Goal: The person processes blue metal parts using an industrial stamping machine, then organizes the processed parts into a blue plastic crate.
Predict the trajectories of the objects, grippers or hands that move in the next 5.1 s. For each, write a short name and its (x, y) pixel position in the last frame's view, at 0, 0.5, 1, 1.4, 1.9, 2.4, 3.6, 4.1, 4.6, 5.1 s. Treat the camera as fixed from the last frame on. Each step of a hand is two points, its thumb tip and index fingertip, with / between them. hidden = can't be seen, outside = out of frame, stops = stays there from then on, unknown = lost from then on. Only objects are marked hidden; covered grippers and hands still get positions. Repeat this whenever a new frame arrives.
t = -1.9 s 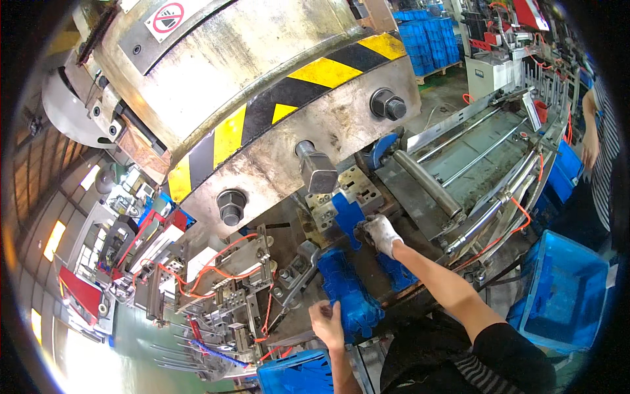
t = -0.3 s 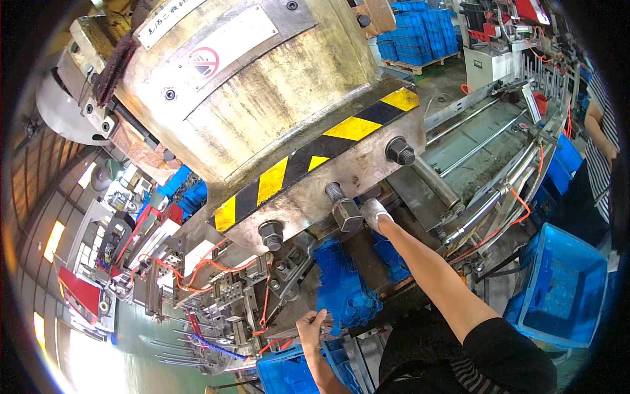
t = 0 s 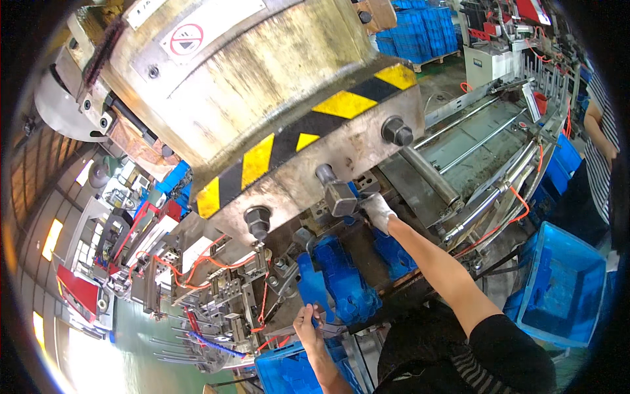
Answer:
flat blue metal plate: (351, 202) (390, 244) (393, 254) (393, 254) (393, 254) (393, 254) hidden hidden hidden hidden
flat blue metal plate: (315, 287) (327, 272) (350, 202) (345, 200) (346, 197) (346, 198) (392, 241) (392, 255) stops
flat blue metal plate: hidden hidden (343, 275) (343, 275) (343, 275) (338, 276) (330, 269) (338, 217) (343, 198) (345, 194)
left hand: (308, 306)/(315, 311) (324, 295)/(331, 298) (346, 295)/(328, 295) (347, 299)/(329, 301) (342, 300)/(332, 306) (332, 297)/(335, 305) (325, 291)/(331, 301) (327, 288)/(328, 296) (345, 292)/(324, 295) (341, 294)/(331, 300)
right hand: (357, 207)/(356, 210) (406, 245)/(413, 235) (362, 216)/(357, 212) (355, 208)/(354, 208) (359, 210)/(361, 208) (364, 212)/(365, 212) (408, 247)/(414, 240) (357, 236)/(357, 234) (368, 215)/(367, 214) (370, 210)/(370, 211)

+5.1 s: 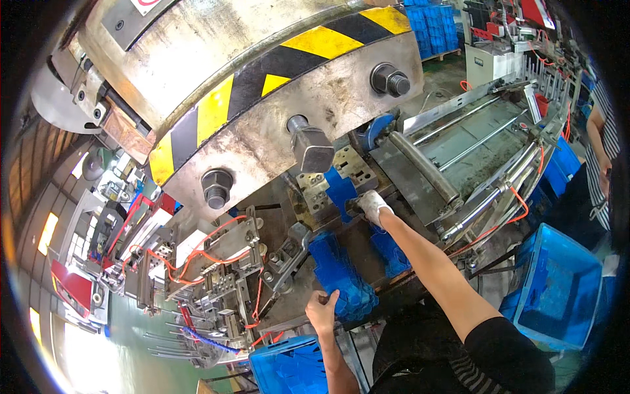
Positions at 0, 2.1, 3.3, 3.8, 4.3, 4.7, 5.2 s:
flat blue metal plate: (341, 192) (389, 253) stops
flat blue metal plate: (338, 273) (347, 193) (340, 194) (340, 193) (341, 193) (342, 192) (345, 197)
right hand: (366, 208)/(366, 209) (367, 209)/(362, 211) (359, 210)/(360, 210) stops

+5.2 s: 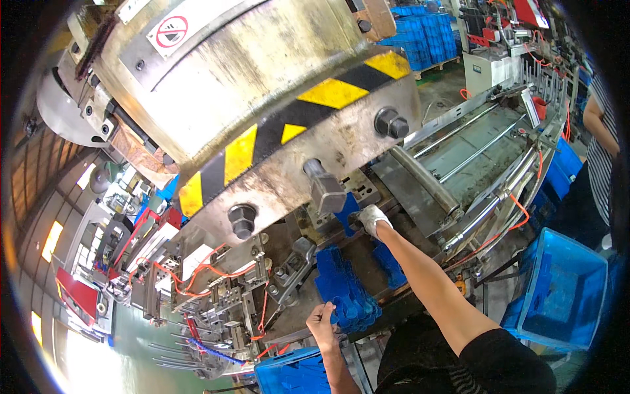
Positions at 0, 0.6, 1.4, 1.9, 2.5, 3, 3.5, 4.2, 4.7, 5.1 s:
flat blue metal plate: (346, 211) (356, 211) (390, 265) (390, 265) (390, 265) (390, 265) (390, 265) hidden hidden hidden
flat blue metal plate: (339, 283) (339, 284) (337, 277) (337, 211) (339, 210) (350, 207) (360, 210) (387, 264) stops
flat blue metal plate: hidden hidden hidden (340, 287) (340, 287) (336, 285) (328, 289) (325, 287) (346, 211) (340, 207)
left hand: (329, 305)/(333, 309) (334, 305)/(338, 310) (337, 297)/(343, 301) (339, 304)/(323, 308) (339, 308)/(327, 312) (331, 305)/(329, 312) (327, 307)/(329, 316) (323, 306)/(326, 313) (344, 305)/(331, 304) (343, 306)/(326, 306)
right hand: (359, 223)/(360, 221) (357, 219)/(358, 220) (378, 292)/(372, 283) (352, 218)/(349, 224) (359, 229)/(360, 227) (356, 222)/(356, 226) (366, 220)/(364, 219) (400, 264)/(408, 249) (357, 220)/(354, 225) (354, 218)/(354, 225)

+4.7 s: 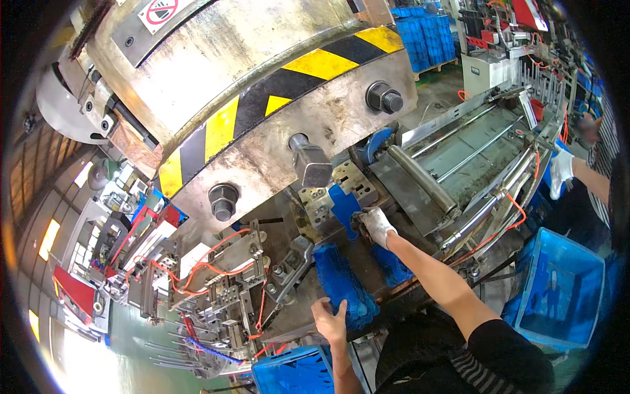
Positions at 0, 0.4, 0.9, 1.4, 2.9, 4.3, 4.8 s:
flat blue metal plate: (345, 209) (338, 205) (342, 209) hidden (391, 262) stops
flat blue metal plate: (342, 283) (342, 283) (342, 283) (335, 283) (349, 204) (337, 207) (344, 210)
left hand: (342, 302)/(329, 302) (341, 304)/(324, 304) (335, 307)/(324, 308) (329, 304)/(331, 308) (347, 302)/(331, 301) (326, 310)/(319, 310) (323, 307)/(326, 308)

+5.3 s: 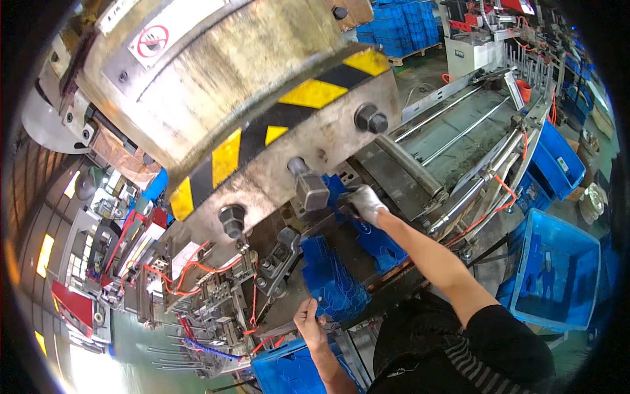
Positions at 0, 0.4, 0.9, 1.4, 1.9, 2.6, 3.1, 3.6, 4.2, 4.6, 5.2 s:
flat blue metal plate: (338, 197) (385, 234) (390, 243) (390, 243) (390, 243) (390, 243) (390, 243) (390, 243) hidden hidden hidden
flat blue metal plate: (321, 275) (331, 262) (328, 267) (338, 196) (332, 187) (336, 187) (339, 195) (345, 193) (390, 244) stops
flat blue metal plate: hidden hidden hidden (335, 269) (335, 269) (335, 269) (330, 269) (323, 271) (327, 258) (333, 193) (337, 183)
left hand: (312, 301)/(318, 301) (323, 292)/(328, 293) (321, 296)/(327, 296) (328, 282)/(325, 280) (328, 290)/(315, 287) (319, 291)/(315, 298) (318, 293)/(322, 300) (316, 300)/(322, 305) (335, 281)/(341, 284) (330, 289)/(321, 289) (335, 289)/(324, 292)
right hand: (344, 199)/(345, 205) (403, 239)/(406, 235) (371, 243)/(376, 215) (354, 214)/(349, 218) (344, 200)/(346, 206) (341, 200)/(344, 202) (343, 205)/(343, 206) (359, 200)/(354, 204) (379, 272)/(370, 258) (343, 200)/(340, 208) (349, 202)/(351, 201)

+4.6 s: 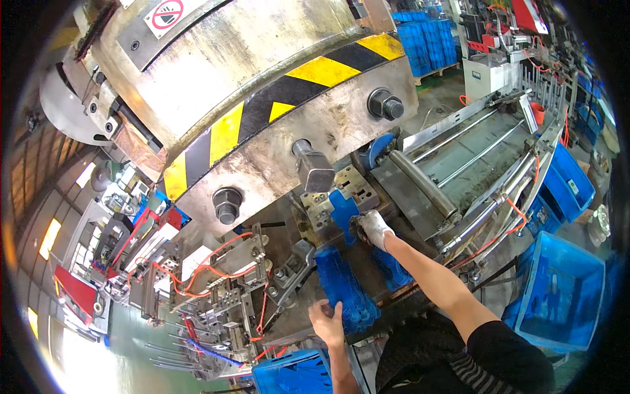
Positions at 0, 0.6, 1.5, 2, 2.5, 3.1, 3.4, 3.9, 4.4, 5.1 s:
flat blue metal plate: (345, 214) (349, 205) (367, 221) (385, 238) (390, 261) (390, 261) (390, 261) (390, 261) (390, 261) hidden
flat blue metal plate: (343, 286) (343, 286) (342, 279) (334, 284) (351, 267) (342, 210) (340, 213) (343, 217) (359, 229) (389, 253)
left hand: (337, 306)/(328, 305) (342, 305)/(331, 308) (338, 303)/(342, 309) (331, 307)/(335, 313) (348, 291)/(357, 297) (342, 305)/(328, 305) (340, 307)/(329, 309) (331, 310)/(331, 311) (329, 310)/(335, 310) (331, 309)/(337, 309)
right hand: (354, 221)/(351, 228) (359, 223)/(361, 222) (367, 221)/(366, 218) (399, 247)/(399, 247) (369, 293)/(364, 285) (354, 220)/(350, 225) (353, 222)/(350, 227) (352, 226)/(350, 230) (366, 222)/(364, 224) (406, 262)/(415, 245)

